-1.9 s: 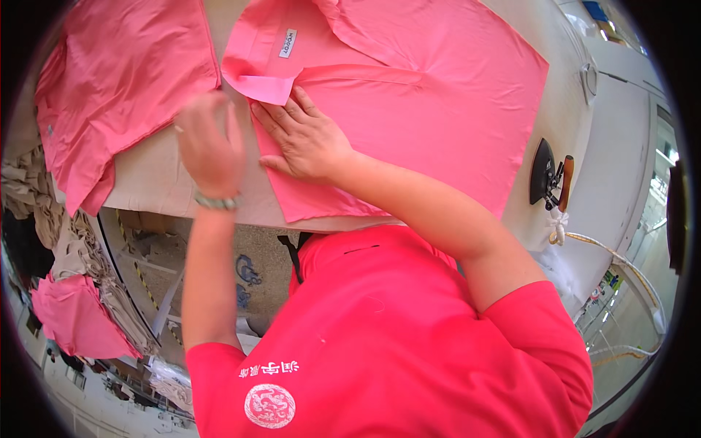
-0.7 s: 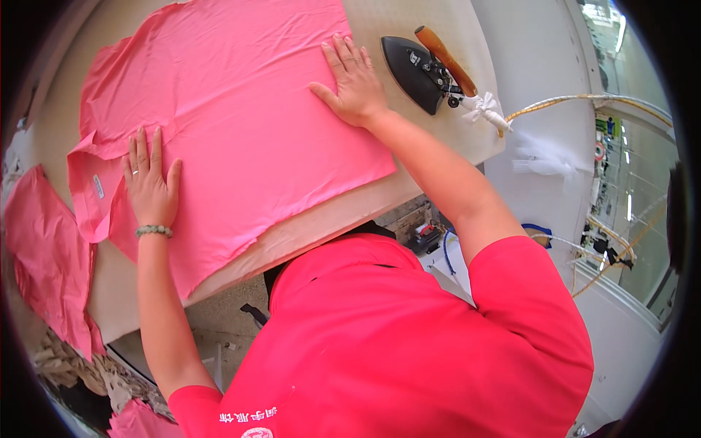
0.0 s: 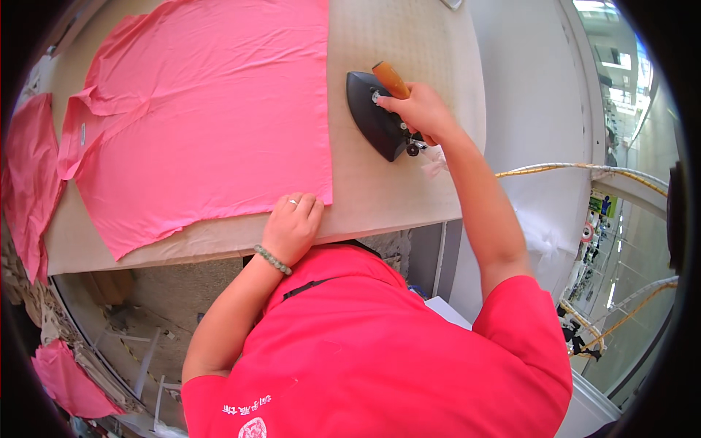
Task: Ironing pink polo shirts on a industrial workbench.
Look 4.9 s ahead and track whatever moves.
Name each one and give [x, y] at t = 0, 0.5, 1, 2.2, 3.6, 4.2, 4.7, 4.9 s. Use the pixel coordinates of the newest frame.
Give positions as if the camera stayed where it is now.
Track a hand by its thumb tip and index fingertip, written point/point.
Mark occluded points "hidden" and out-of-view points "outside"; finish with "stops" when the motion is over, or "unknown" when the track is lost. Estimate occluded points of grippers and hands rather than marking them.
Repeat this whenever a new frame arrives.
pink polo shirt: [208, 120] [201, 136] [195, 142] [192, 140] [177, 150] [174, 152] [173, 156] [172, 159]
black steam iron with wooden handle: [381, 112] [309, 99] [309, 183] [307, 194] [230, 209] [213, 209] [214, 216] [216, 217]
left hand: [317, 215]/[318, 204] [328, 209]/[325, 208] [215, 240]/[207, 228] [183, 216]/[184, 222] [190, 214]/[196, 219] [192, 222]/[187, 231] [196, 230]/[185, 238] [139, 245]/[128, 258]
right hand: [385, 97]/[395, 95] [313, 78]/[327, 75] [318, 186]/[322, 158] [321, 195]/[319, 165] [237, 201]/[238, 167] [216, 199]/[225, 176] [225, 212]/[217, 186] [232, 217]/[223, 188]

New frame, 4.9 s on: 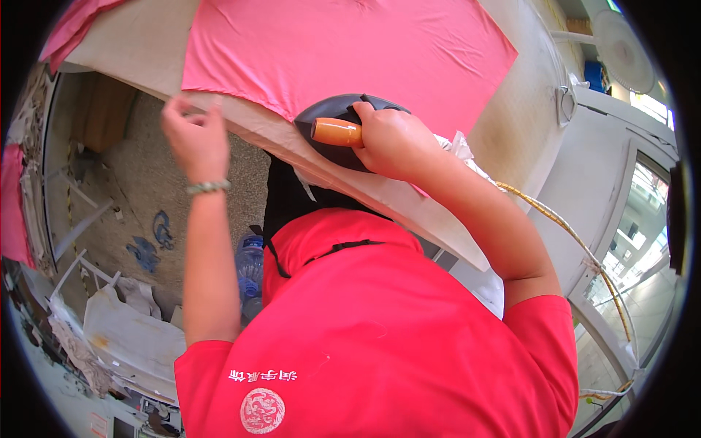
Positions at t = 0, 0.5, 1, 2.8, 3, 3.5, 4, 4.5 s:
pink polo shirt: [345, 53] [348, 47] [337, 24] stops
black steam iron with wooden handle: [345, 131] [343, 132] [344, 133] [233, 88] [220, 90] [222, 88] [237, 90] [338, 59]
left hand: [218, 96]/[186, 100] [190, 80]/[179, 90] [276, 103]/[261, 55] [182, 89]/[175, 97] [165, 99]/[163, 104] [163, 108]/[163, 111] [225, 36]/[233, 4] outside
right hand: [360, 143]/[363, 114] [354, 146]/[359, 116] [357, 149]/[363, 113] [245, 87]/[256, 74] [236, 88]/[246, 78] [233, 88]/[244, 71] [229, 107]/[255, 67] [335, 56]/[373, 47]

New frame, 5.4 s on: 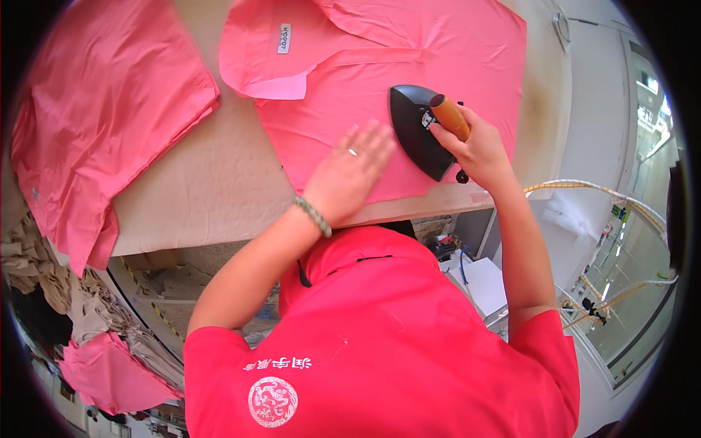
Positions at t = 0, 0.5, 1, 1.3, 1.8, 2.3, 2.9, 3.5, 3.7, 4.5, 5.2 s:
pink polo shirt: [383, 88] [383, 88] [383, 88] [399, 91] [400, 91] [403, 93] [403, 93] [403, 93] [403, 93] [433, 118] [420, 109]
black steam iron with wooden handle: [425, 129] [378, 124] [323, 127] [318, 130] [322, 123] [300, 137] [306, 142] [357, 162] [403, 164] [395, 186] [435, 155]
left hand: [372, 175]/[385, 140] [294, 150]/[264, 103] [254, 154]/[235, 116] [254, 98]/[261, 77] [236, 91]/[245, 75] [291, 216]/[286, 215] [285, 236]/[282, 235] [319, 242]/[315, 237] [379, 229]/[364, 213] [413, 187]/[418, 191] [412, 190]/[405, 185]
right hand: [434, 128]/[448, 109] [379, 123]/[405, 112] [314, 141]/[347, 123] [314, 137]/[351, 111] [319, 134]/[353, 114] [299, 152]/[327, 125] [311, 148]/[328, 117] [375, 182]/[372, 143] [416, 170]/[408, 136] [405, 182]/[398, 164] [438, 158]/[442, 130]

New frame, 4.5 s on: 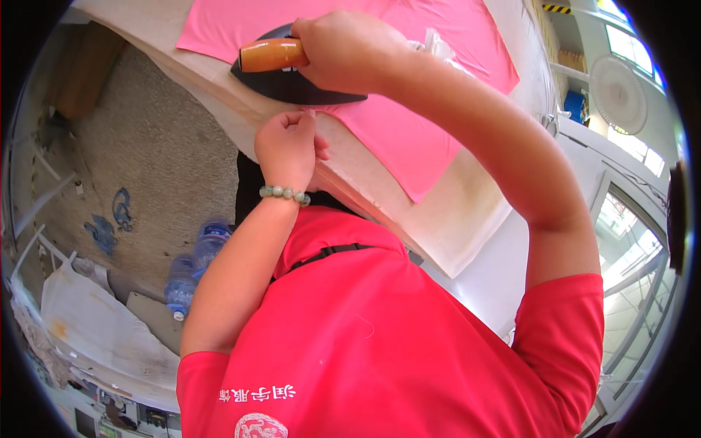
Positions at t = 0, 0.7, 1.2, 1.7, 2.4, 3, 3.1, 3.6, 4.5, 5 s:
pink polo shirt: [378, 66] [371, 42] [366, 58] [357, 56] [373, 47] [377, 56] [376, 51] [380, 44] [383, 46] [366, 52]
black steam iron with wooden handle: [290, 68] [358, 81] [364, 125] [375, 143] [409, 152] [404, 113] [391, 95] [380, 74] [423, 85] [390, 103]
left hand: [310, 112]/[313, 126] [307, 103]/[303, 109] [302, 105]/[296, 124] [301, 107]/[296, 123] [320, 46]/[329, 26] [333, 72]/[335, 20] [329, 63]/[332, 15] [308, 8]/outside [343, 53]/[358, 41] [294, 116]/[301, 106]
right hand: [306, 61]/[311, 50] [360, 78]/[382, 66] [352, 145]/[382, 117] [368, 156]/[394, 147] [411, 161]/[435, 146] [403, 134]/[426, 104] [390, 123]/[414, 87] [375, 97]/[403, 90] [430, 74]/[450, 81] [386, 114]/[409, 96]

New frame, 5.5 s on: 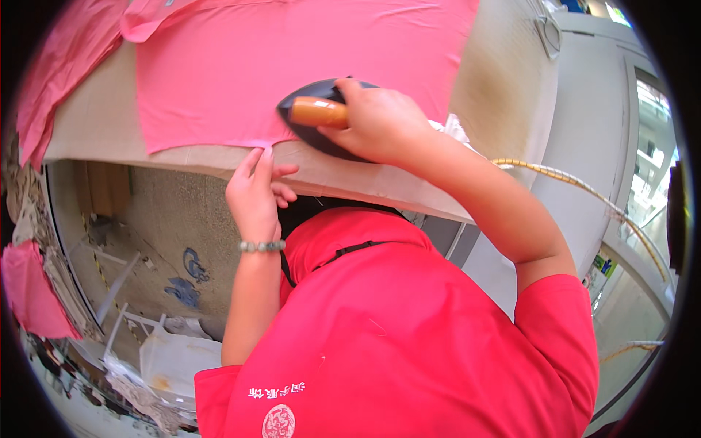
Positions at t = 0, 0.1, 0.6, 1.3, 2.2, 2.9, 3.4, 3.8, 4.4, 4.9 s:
pink polo shirt: [296, 64] [289, 56] [298, 61] [317, 38] [369, 28] [353, 49] [343, 53] stops
black steam iron with wooden handle: [329, 118] [335, 110] [326, 124] [407, 149] [428, 104] [487, 63] stops
left hand: [263, 147]/[263, 147] [264, 135]/[271, 144] [272, 133]/[276, 150] [268, 141]/[266, 157] [459, 20]/[473, 7] outside outside outside outside outside
right hand: [327, 127]/[349, 94] [335, 117]/[355, 83] [342, 129]/[345, 115] [413, 165]/[423, 129] [423, 133]/[438, 105] [503, 63]/[501, 55] stops

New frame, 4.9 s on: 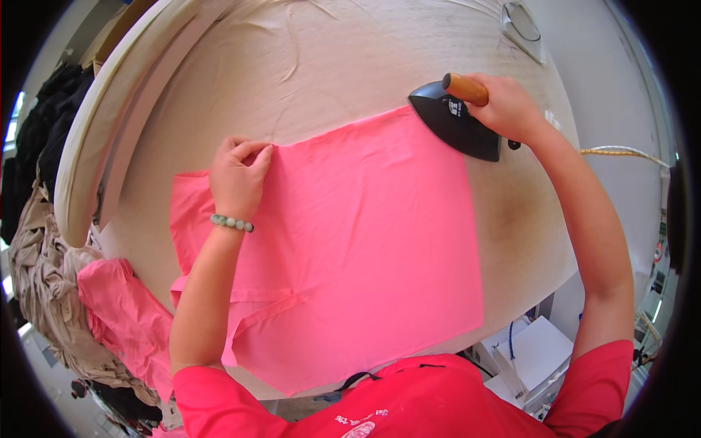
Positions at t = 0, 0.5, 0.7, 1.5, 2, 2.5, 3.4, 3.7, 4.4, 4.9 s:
pink polo shirt: [337, 252] [339, 249] [342, 246] [334, 252] [327, 264] [321, 260] [301, 263] [296, 261] [287, 265] [285, 268]
black steam iron with wooden handle: [458, 118] [458, 119] [455, 118] [370, 125] [311, 150] [301, 146] [267, 154] [224, 167] [202, 173] [215, 166]
left hand: [269, 148]/[268, 147] [270, 146]/[265, 140] [266, 146]/[262, 141] [265, 145]/[254, 142] [267, 143]/[242, 150] [241, 156]/[222, 158] [179, 171]/[174, 176] [179, 169]/[173, 176] [190, 288]/[186, 273] [190, 291]/[183, 282]
right hand: [472, 101]/[461, 83] [473, 101]/[462, 82] [471, 101]/[462, 83] [388, 120]/[382, 102] [325, 141]/[335, 132] [308, 135]/[322, 122] [274, 145]/[279, 130] [223, 153]/[234, 145] [191, 156]/[206, 144] [198, 153]/[210, 132]

